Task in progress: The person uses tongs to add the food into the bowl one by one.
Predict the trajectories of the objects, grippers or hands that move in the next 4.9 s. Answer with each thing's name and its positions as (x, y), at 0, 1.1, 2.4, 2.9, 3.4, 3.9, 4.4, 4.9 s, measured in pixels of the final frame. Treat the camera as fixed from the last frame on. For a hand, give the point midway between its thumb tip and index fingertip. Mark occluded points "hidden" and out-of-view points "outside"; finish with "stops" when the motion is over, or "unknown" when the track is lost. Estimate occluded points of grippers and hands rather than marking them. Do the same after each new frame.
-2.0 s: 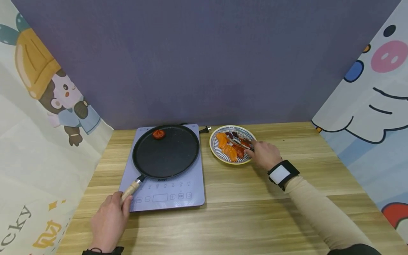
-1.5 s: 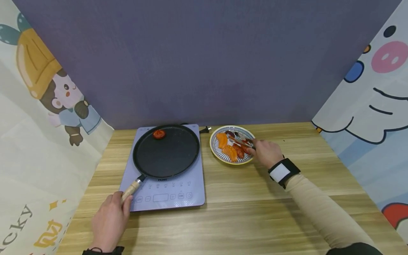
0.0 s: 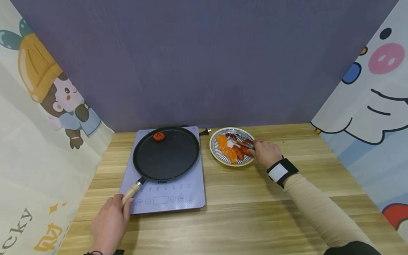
metal tongs: (243, 143) (243, 141) (244, 138) (244, 137) (243, 136) (239, 133) (231, 133) (226, 132)
dark red octopus tentacle: (232, 136) (232, 136) (232, 133) (233, 132) (231, 129) (225, 127) (217, 127) (210, 126)
right hand: (255, 150) (253, 147) (254, 146) (255, 146) (252, 141) (248, 140) (241, 139) (234, 138)

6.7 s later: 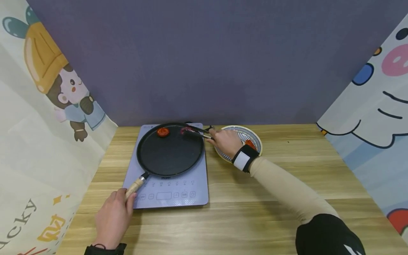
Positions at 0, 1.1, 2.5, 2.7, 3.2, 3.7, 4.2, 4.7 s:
metal tongs: (200, 133) (193, 132) (195, 134) (195, 134) (197, 135) (199, 136) (206, 135) (216, 135)
right hand: (211, 138) (204, 138) (202, 135) (204, 136) (207, 139) (211, 141) (217, 139) (226, 139)

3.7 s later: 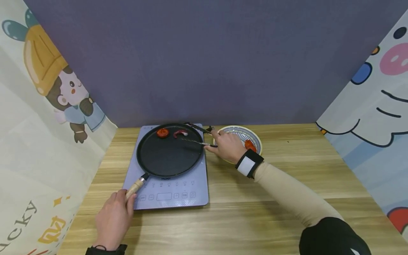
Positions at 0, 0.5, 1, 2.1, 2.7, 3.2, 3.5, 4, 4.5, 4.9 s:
metal tongs: (198, 136) (206, 136) (215, 135) (233, 137) (236, 140) stops
right hand: (211, 141) (216, 139) (226, 139) (242, 145) (246, 150) stops

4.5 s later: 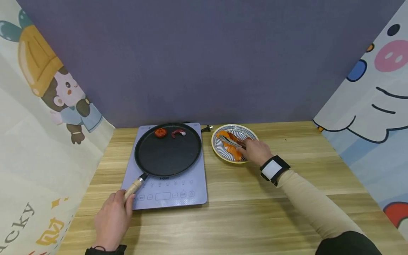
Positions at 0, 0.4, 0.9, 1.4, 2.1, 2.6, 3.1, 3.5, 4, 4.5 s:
metal tongs: (233, 142) (235, 140) (235, 141) (237, 140) (238, 139) (238, 137) (234, 132) (228, 130) (220, 130) (211, 130)
orange salmon slice: (224, 136) (224, 134) (226, 134) (226, 134) (228, 132) (228, 129) (223, 124) (216, 122) (209, 123) (199, 123)
right hand: (243, 150) (244, 148) (245, 149) (246, 148) (247, 146) (247, 144) (243, 139) (237, 136) (230, 135) (220, 135)

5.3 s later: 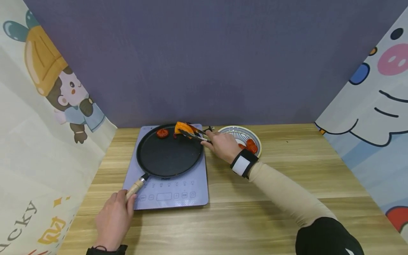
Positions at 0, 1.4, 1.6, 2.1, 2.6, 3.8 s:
metal tongs: (195, 134) (181, 135) (179, 135) (173, 136) (168, 138) (168, 144)
orange salmon slice: (182, 128) (168, 130) (165, 130) (159, 131) (156, 134) (157, 142)
right hand: (206, 140) (192, 142) (190, 142) (183, 142) (178, 143) (178, 150)

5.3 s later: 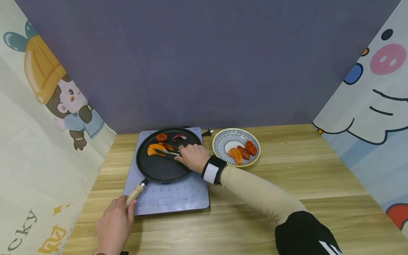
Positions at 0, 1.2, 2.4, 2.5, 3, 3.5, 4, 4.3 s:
metal tongs: (169, 151) (169, 151) (188, 149) (189, 149) (192, 150) (196, 152) (200, 153) (204, 153)
right hand: (179, 156) (180, 156) (197, 154) (198, 155) (202, 155) (205, 157) (210, 162) (214, 162)

